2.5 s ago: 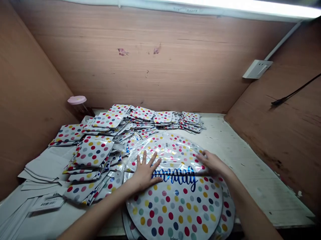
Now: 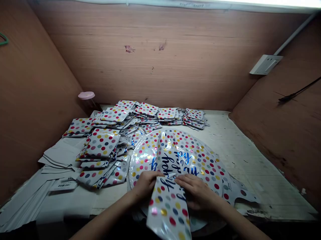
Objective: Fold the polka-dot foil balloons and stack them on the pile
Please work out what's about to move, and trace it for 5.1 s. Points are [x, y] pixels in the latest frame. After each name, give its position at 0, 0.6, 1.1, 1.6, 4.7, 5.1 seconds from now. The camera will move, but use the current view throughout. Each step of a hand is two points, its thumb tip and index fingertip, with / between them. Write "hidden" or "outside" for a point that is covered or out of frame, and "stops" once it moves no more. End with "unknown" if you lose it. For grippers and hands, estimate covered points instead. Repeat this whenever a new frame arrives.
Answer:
polka-dot foil birthday balloon: [168, 183] [171, 159] [168, 162] [169, 168] hidden hidden
left hand: [160, 180]/[165, 176] [159, 160]/[157, 151] [166, 178]/[164, 163] [156, 167]/[157, 171] [40, 165]/[37, 177] unknown
right hand: [185, 196]/[175, 182] [163, 154]/[162, 145] [177, 182]/[170, 175] [181, 167]/[179, 172] [95, 157]/[86, 146] [85, 160]/[79, 154]

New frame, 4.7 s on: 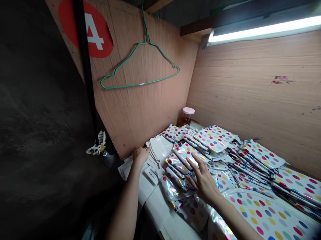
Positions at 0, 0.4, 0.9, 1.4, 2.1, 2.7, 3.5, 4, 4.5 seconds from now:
stack of white printed paper sheets: [160, 149] [161, 149] [162, 148] [163, 145] [160, 152] [151, 163] [134, 185] outside hidden
right hand: [188, 174]/[187, 158] [174, 166]/[172, 157] [176, 165]/[173, 155] [171, 171]/[170, 155] [172, 165]/[172, 152] [159, 178]/[153, 164] [147, 179]/[143, 169] outside unknown

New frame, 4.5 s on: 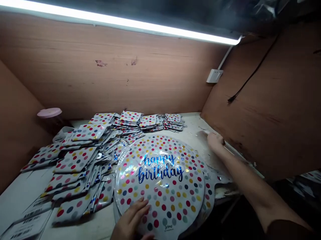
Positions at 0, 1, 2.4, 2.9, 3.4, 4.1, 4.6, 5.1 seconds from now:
polka-dot foil birthday balloon: [160, 175] [162, 172] [156, 156] [155, 152] [158, 151] [156, 156] [157, 142] [155, 140]
left hand: [150, 236]/[150, 207] [159, 219]/[160, 215] [133, 163]/[132, 159] [145, 176]/[140, 157] [147, 176]/[144, 158] [120, 168]/[127, 164] [124, 141]/[126, 140] [164, 153]/[163, 141]
right hand: [209, 137]/[211, 137] [176, 209]/[178, 213] [179, 149]/[180, 153] [178, 172]/[172, 156] [180, 168]/[173, 160] [190, 161]/[186, 161] [180, 135]/[180, 136] [177, 134]/[179, 133]

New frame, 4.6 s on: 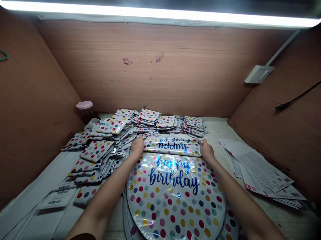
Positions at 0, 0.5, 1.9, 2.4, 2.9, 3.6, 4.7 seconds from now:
polka-dot foil birthday balloon: [172, 145] [170, 142] [167, 195] [162, 170] [160, 176] [165, 181] [170, 207]
left hand: [140, 139]/[142, 138] [179, 159]/[179, 145] [154, 190]/[161, 186] [152, 181]/[150, 171] [176, 207]/[171, 180] [162, 209]/[164, 184] [149, 202]/[155, 200]
right hand: [200, 142]/[200, 143] [197, 140]/[199, 139] [179, 195]/[171, 187] [173, 169]/[175, 178] [159, 175]/[155, 166] [179, 205]/[168, 196] [177, 206]/[171, 203]

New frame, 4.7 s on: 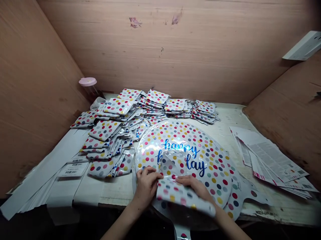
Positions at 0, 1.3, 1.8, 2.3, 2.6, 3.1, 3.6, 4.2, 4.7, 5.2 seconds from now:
polka-dot foil birthday balloon: [177, 185] [78, 113] [81, 117] stops
polka-dot foil birthday balloon: [183, 160] [183, 160] [183, 160] [181, 159] [179, 147] [177, 142] [176, 140] [177, 139] [181, 144] [180, 143]
left hand: [157, 179]/[162, 178] [62, 110]/[63, 111] [155, 189]/[161, 174] [168, 193]/[172, 187] [148, 155]/[150, 150] [168, 166]/[170, 150] [140, 145]/[149, 141] [146, 141]/[147, 142] [163, 162]/[167, 140] [170, 157]/[174, 144]

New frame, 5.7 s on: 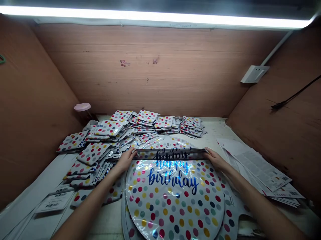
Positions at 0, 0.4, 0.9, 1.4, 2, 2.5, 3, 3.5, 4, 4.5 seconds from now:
polka-dot foil birthday balloon: [171, 153] [171, 142] [168, 141] [179, 184] [163, 170] [166, 170] [164, 174] [169, 164] [169, 163] [172, 159]
left hand: [136, 151]/[137, 153] [153, 141]/[154, 135] [179, 144]/[175, 140] [169, 168]/[178, 168] [154, 180]/[155, 179] [154, 176]/[151, 172] [158, 197]/[165, 177] [158, 160]/[158, 164] [159, 160]/[155, 158] unknown
right hand: [203, 151]/[201, 154] [191, 142]/[194, 140] [176, 159]/[175, 153] unknown

